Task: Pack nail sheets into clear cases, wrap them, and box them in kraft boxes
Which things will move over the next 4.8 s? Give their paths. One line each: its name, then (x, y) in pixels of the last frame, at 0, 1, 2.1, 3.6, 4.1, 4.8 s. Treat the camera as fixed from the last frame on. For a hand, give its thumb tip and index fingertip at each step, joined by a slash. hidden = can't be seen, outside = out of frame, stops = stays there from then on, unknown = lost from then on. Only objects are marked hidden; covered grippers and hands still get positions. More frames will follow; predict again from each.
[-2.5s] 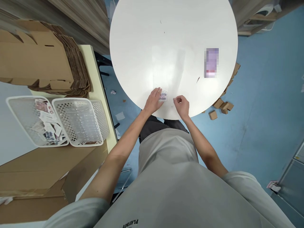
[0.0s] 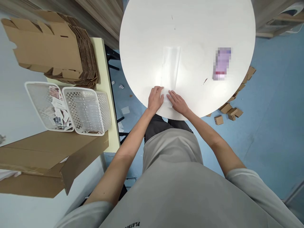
white foam wrapping sheet: (170, 76) (168, 71) (168, 87) (169, 90) (167, 86) (154, 70)
left hand: (164, 96)/(165, 89) (163, 87)/(163, 91) (166, 104)/(169, 95) (166, 95)/(169, 89) (163, 85)/(161, 80) (152, 79)/(153, 76)
right hand: (174, 103)/(166, 95) (171, 87)/(173, 86) (169, 104)/(168, 97) (171, 95)/(170, 90) (171, 85)/(171, 82) (159, 76)/(162, 80)

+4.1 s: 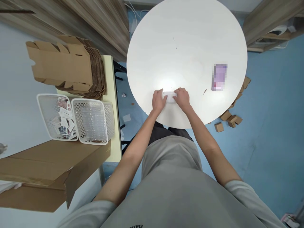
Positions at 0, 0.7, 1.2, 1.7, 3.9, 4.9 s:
white foam wrapping sheet: (170, 97) (161, 86) (149, 66) (144, 67) stops
kraft mailer box: (61, 66) (61, 66) (61, 66) (61, 66) (182, 85) (181, 93)
left hand: (166, 96)/(164, 91) (156, 90)/(156, 88) (141, 68)/(142, 65) (110, 75)/(111, 72) (163, 99)/(174, 95) (166, 112)/(170, 104)
right hand: (173, 95)/(173, 93) (162, 87)/(164, 91) (146, 65)/(151, 69) (135, 71)/(139, 77) (197, 91)/(196, 91) (183, 99)/(192, 91)

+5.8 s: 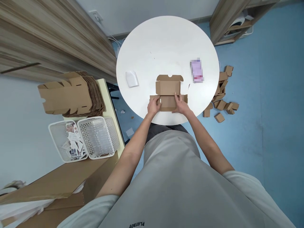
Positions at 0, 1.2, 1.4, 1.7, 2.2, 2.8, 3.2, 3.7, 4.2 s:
left hand: (160, 103)/(160, 98) (160, 101)/(156, 99) (159, 101)/(157, 101) (160, 104)/(159, 104) (159, 105)/(160, 105) (160, 105)/(161, 104) (159, 105)/(161, 104) (149, 94)/(147, 95) (138, 82)/(127, 74)
right hand: (171, 113)/(175, 92) (171, 108)/(174, 93) (172, 109)/(174, 93) (170, 110)/(174, 92) (171, 107)/(175, 93) (177, 104)/(177, 105) (179, 104)/(178, 106) (179, 101)/(182, 106) (185, 108)/(185, 114)

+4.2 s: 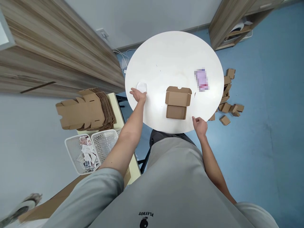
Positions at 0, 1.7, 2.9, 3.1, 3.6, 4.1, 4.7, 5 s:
white foam wrapping sheet: (142, 87) (176, 113) hidden hidden hidden hidden hidden hidden
kraft mailer box: (178, 103) (178, 103) (176, 118) (175, 118) (179, 112) (178, 115) (177, 113) (177, 112)
left hand: (146, 93)/(136, 87) (174, 110)/(172, 110) (168, 125)/(169, 113) (168, 127)/(168, 115) (169, 120)/(167, 113) (167, 115)/(167, 113) (166, 115)/(167, 109) (166, 114)/(167, 108)
right hand: (193, 116)/(193, 122) (180, 108)/(180, 109) (186, 125)/(182, 116) (184, 127)/(182, 117) (189, 117)/(187, 109) (188, 115)/(186, 117) (187, 115)/(184, 111) (186, 115)/(184, 110)

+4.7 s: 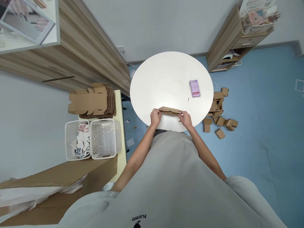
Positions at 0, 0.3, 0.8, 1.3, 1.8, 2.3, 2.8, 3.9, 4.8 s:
kraft mailer box: (170, 111) (170, 111) (170, 110) (171, 109) (171, 108) (171, 109) (171, 113) (209, 136) hidden
left hand: (160, 112)/(163, 107) (161, 112)/(162, 107) (161, 111)/(163, 106) (161, 108)/(164, 105) (162, 108)/(164, 106) (162, 108)/(162, 103) (163, 114)/(162, 111) (199, 141)/(193, 136) (244, 127)/(231, 118)
right hand: (179, 115)/(177, 111) (178, 115)/(177, 111) (179, 113)/(178, 109) (180, 113)/(179, 108) (179, 111)/(179, 107) (178, 111)/(180, 108) (179, 116)/(179, 111) (221, 144)/(219, 140) (277, 137)/(276, 136)

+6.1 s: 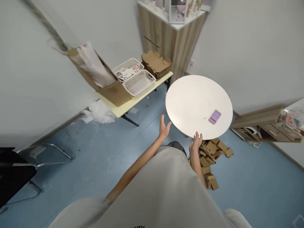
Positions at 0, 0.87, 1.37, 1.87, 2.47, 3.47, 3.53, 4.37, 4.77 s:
empty clear plastic case: hidden hidden hidden hidden (144, 82) (140, 77) (142, 80) (150, 74) (152, 70)
left hand: (171, 122)/(164, 114) (144, 85)/(138, 80) (146, 87)/(144, 82) (147, 87)/(145, 82) (142, 88)/(140, 84) (144, 86)/(143, 87) (142, 85)/(142, 86) (148, 76)/(148, 77) (150, 74)/(143, 69)

